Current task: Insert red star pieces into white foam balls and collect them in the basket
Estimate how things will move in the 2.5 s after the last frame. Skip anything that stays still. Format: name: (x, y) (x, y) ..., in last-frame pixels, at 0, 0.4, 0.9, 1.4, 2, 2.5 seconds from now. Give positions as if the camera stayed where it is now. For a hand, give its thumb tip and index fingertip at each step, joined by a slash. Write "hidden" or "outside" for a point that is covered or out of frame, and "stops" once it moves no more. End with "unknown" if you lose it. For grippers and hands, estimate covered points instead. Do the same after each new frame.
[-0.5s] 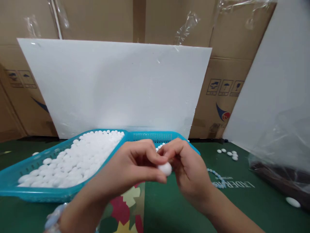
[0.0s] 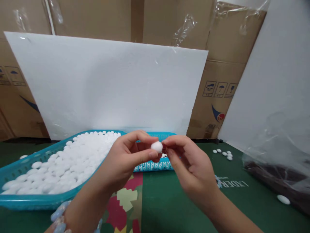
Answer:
white foam ball: (156, 148) (160, 153) (166, 168) (169, 172) (174, 177) (165, 186)
left hand: (158, 152)/(158, 146) (164, 156)/(162, 152) (166, 174)/(173, 167) (170, 180)/(179, 184) (176, 183)/(186, 196) unknown
right hand: (170, 151)/(162, 148) (166, 155)/(168, 159) (168, 164)/(176, 180) (169, 167)/(184, 189) (166, 171)/(190, 189) unknown

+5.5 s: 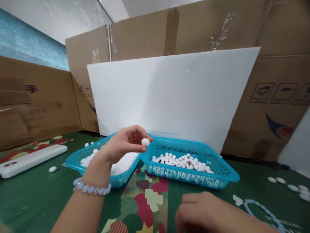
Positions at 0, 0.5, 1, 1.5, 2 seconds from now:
white foam ball: (145, 142) (170, 147) (189, 158) (203, 178) (208, 179)
left hand: (149, 149)/(146, 139) (172, 148)/(176, 144) (192, 161)/(191, 149) (199, 179)/(210, 173) (208, 177)/(215, 178)

